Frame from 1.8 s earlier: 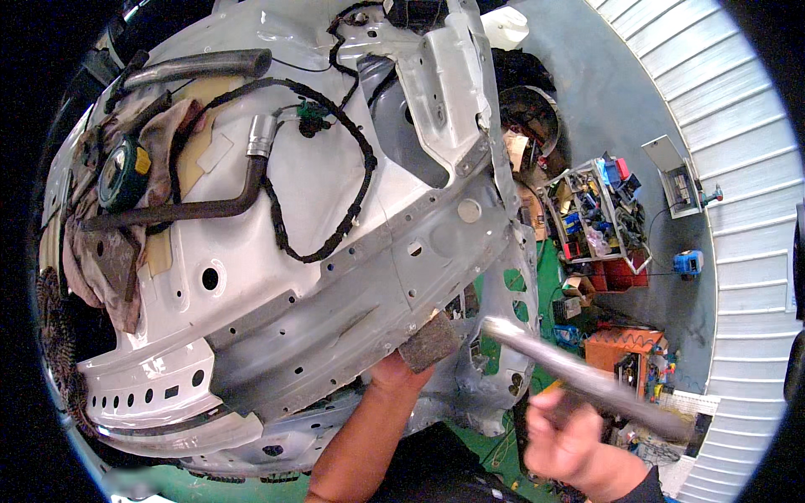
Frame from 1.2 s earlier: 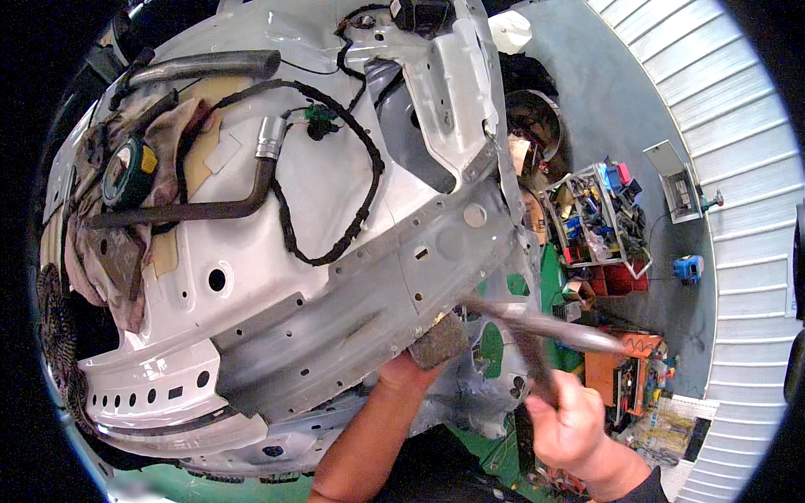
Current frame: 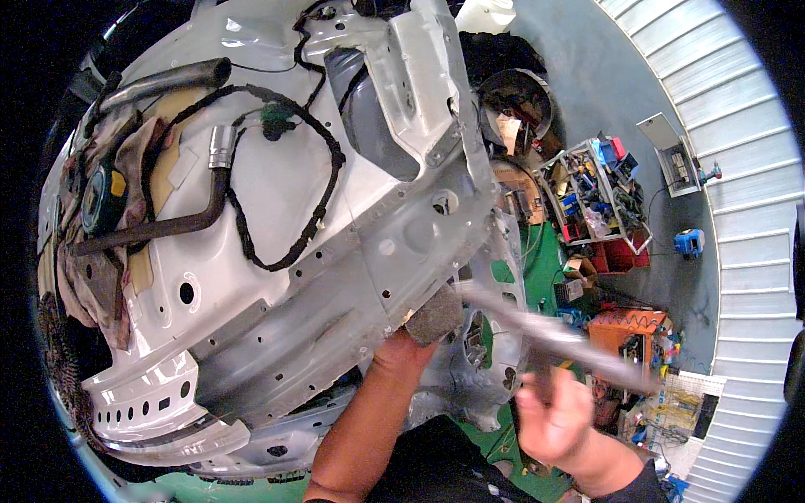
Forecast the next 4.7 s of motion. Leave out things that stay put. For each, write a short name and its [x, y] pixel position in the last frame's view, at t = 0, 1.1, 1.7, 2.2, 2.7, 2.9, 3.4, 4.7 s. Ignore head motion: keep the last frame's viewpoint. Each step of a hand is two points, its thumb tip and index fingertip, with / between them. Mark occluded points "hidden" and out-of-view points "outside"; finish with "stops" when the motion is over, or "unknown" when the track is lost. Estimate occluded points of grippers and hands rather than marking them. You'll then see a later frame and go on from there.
steel body hammer with pointed head: [541, 362] [517, 315] [587, 303] [502, 331] [452, 365] [518, 405] [485, 412] [447, 474]
dark metal dolly block: [435, 316] [458, 286] [469, 275] [428, 318] [383, 351] [379, 354] [367, 356] [46, 305]
left hand: [349, 298]/[396, 255] [414, 244]/[448, 219] [402, 248]/[437, 228] [375, 284]/[422, 254] [308, 322]/[353, 277] [299, 325]/[342, 284] [293, 326]/[335, 287] [50, 291]/[44, 294]
right hand: [507, 392]/[519, 368] [523, 357]/[534, 341] [537, 351]/[547, 338] [502, 378]/[512, 362] [466, 403]/[476, 387] [487, 429]/[494, 410] [454, 422]/[464, 409] [456, 493]/[455, 473]

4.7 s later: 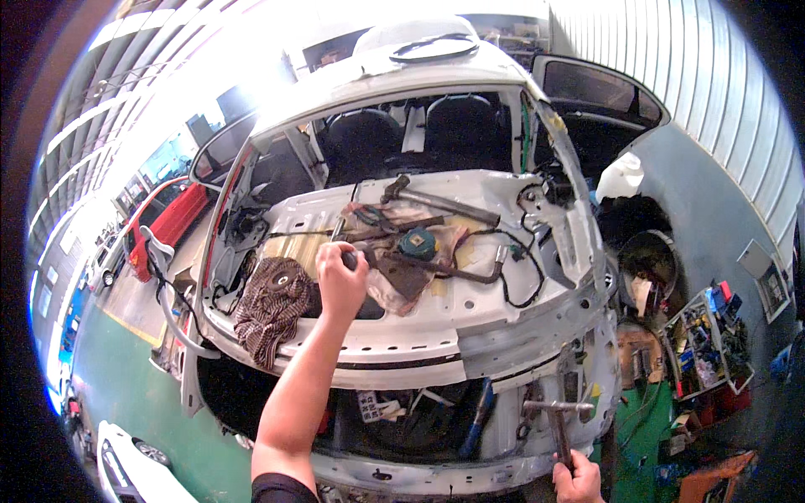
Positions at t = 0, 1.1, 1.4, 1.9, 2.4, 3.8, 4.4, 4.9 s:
steel body hammer with pointed head: [561, 436] [442, 221] [426, 209] [433, 221] stops
dark metal dolly block: [348, 259] [354, 240] [350, 244] [336, 241] [336, 233] [356, 243] stops
white sheet-metal panel section with black strip: hidden hidden hidden hidden hidden [505, 442] [530, 348] [522, 323]
left hand: [360, 256]/[349, 253] [371, 260]/[355, 239] [366, 262]/[350, 243] [352, 259]/[336, 241] [348, 235]/[339, 228] [385, 269]/[376, 244] [478, 412]/[478, 355] [465, 372]/[460, 333]
right hand: [558, 468]/[559, 458] [468, 240]/[473, 232] [446, 223]/[447, 220] [467, 392]/[466, 381] [498, 405]/[495, 409] [478, 487]/[478, 479] [515, 370]/[506, 362] [491, 349]/[486, 342]

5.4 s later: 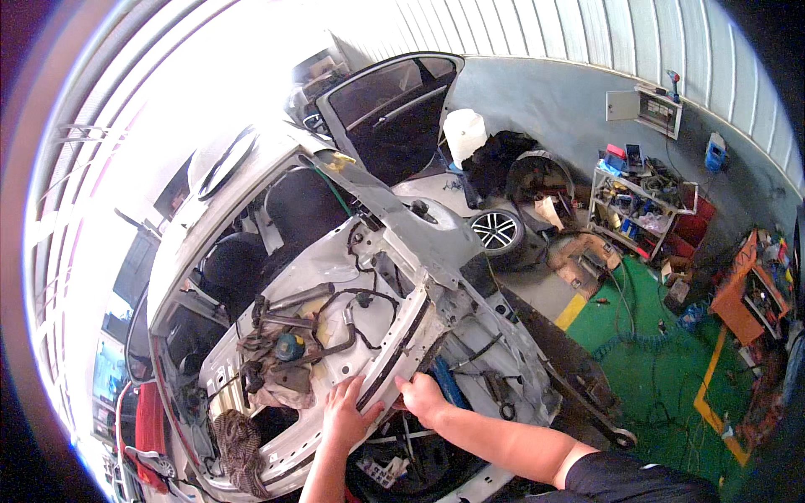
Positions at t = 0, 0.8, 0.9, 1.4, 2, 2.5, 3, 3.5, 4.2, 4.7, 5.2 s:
white sheet-metal panel section with black strip: [402, 342] [407, 345] [407, 343] [394, 358] [396, 354] [396, 354] [397, 352] [408, 340] [405, 354] [404, 356] [413, 358]
left hand: [381, 406]/[359, 379] [393, 404]/[368, 379] [393, 407]/[365, 380] [379, 427]/[347, 403] [379, 417]/[353, 406] [378, 415]/[351, 401] [380, 419]/[355, 398] [379, 413]/[356, 394] [378, 418]/[352, 399] stops
right hand: [396, 378]/[396, 382] [415, 371]/[430, 393] [416, 375]/[436, 391] [391, 403]/[369, 380] [386, 403]/[364, 380] [390, 402]/[367, 380] [388, 399]/[367, 383] [385, 401]/[366, 379] [457, 306]/[462, 325] [459, 312]/[465, 328] [469, 313]/[476, 323]

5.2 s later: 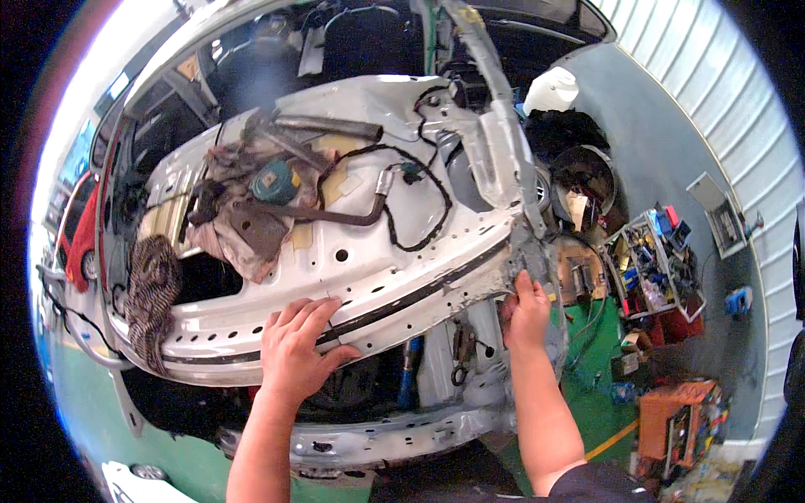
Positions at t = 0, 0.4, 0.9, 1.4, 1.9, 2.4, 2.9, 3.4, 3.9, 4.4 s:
white sheet-metal panel section with black strip: [438, 287] [437, 294] [443, 295] [437, 291] [438, 285] [431, 286] [452, 271] [455, 267] [445, 256] [420, 245]
left hand: [356, 353]/[335, 302] [359, 355]/[339, 305] [356, 349]/[334, 304] [358, 345]/[335, 310] [357, 347]/[333, 307] [337, 361]/[329, 310] [371, 342]/[352, 290] [368, 333]/[361, 282] [375, 306]/[363, 260] [365, 291]/[350, 247]
right hand: [523, 271]/[521, 285] [527, 268]/[519, 278] [527, 271]/[522, 275] [526, 265]/[524, 282] [358, 268]/[381, 270] [364, 272]/[382, 279] [358, 267]/[372, 272] [359, 268]/[372, 262] outside outside

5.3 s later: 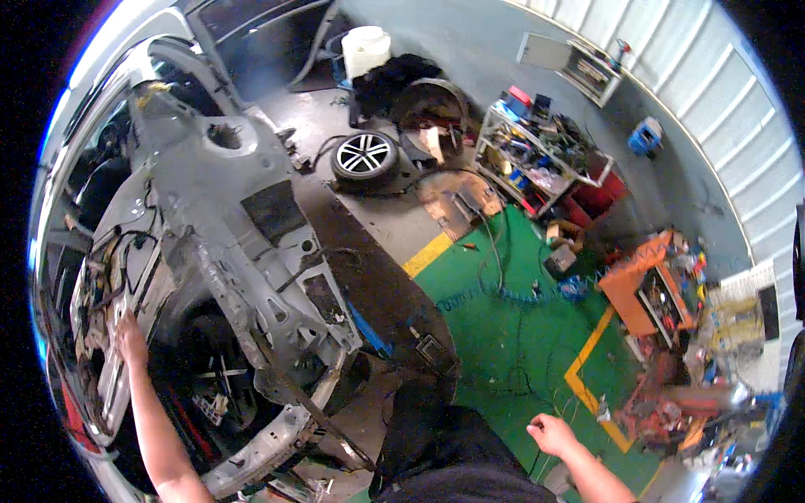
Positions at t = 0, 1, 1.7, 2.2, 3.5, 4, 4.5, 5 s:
steel body hammer with pointed head: [98, 261] [98, 261] [98, 261] [98, 261] [82, 238] [164, 168] [151, 172] [151, 177]
white sheet-metal panel section with black strip: [148, 292] [172, 283] [169, 305] [186, 322] [165, 302] stops
left hand: [122, 320]/[118, 317] [140, 313]/[135, 325] [136, 324]/[132, 332] [143, 345]/[139, 387] [131, 325]/[115, 354] [135, 315]/[122, 314] stops
right hand: [522, 429]/[527, 426] [365, 170]/[368, 164] [240, 155]/[236, 153] [196, 184]/[188, 186] [93, 236]/[98, 236] [188, 141]/[177, 155] [169, 150]/[164, 160] [170, 156]/[168, 163]

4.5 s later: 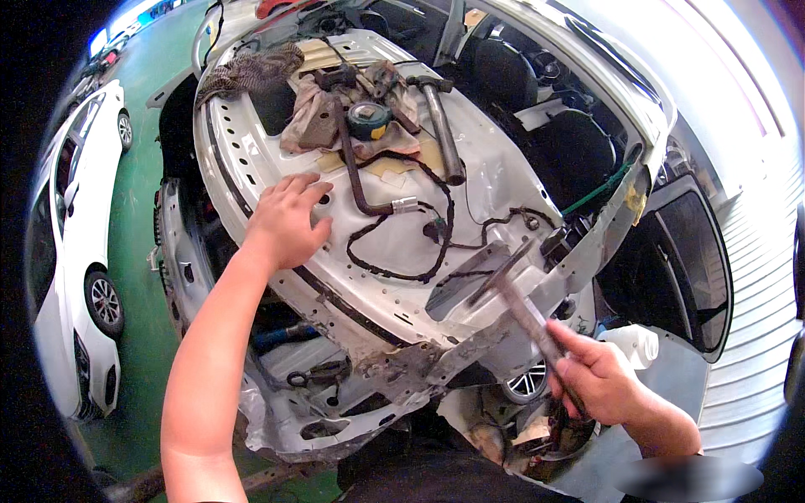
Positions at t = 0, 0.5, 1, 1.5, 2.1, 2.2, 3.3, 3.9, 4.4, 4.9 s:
steel body hammer with pointed head: [536, 328] [528, 325] [504, 354] [505, 356] [534, 271] [532, 257] [596, 231] [622, 280] [612, 232] [475, 130]
white sheet-metal panel section with black strip: [340, 306] [340, 304] [338, 304] [344, 304] [350, 303] [359, 301] [325, 351] [335, 335] [345, 320] [333, 309]
left hand: [322, 219]/[323, 185] [326, 218]/[327, 183] [321, 219]/[326, 182] [327, 218]/[330, 183] [323, 209]/[320, 178] [326, 206]/[322, 179] [258, 228]/[256, 227] unknown
right hand: [558, 368]/[548, 326] [548, 375]/[542, 334] [541, 397]/[523, 357] [538, 403]/[524, 360] [549, 343]/[553, 288] [543, 326]/[551, 273] [583, 240]/[603, 216] [619, 240]/[637, 214] [600, 250]/[618, 224] [468, 150]/[464, 154]

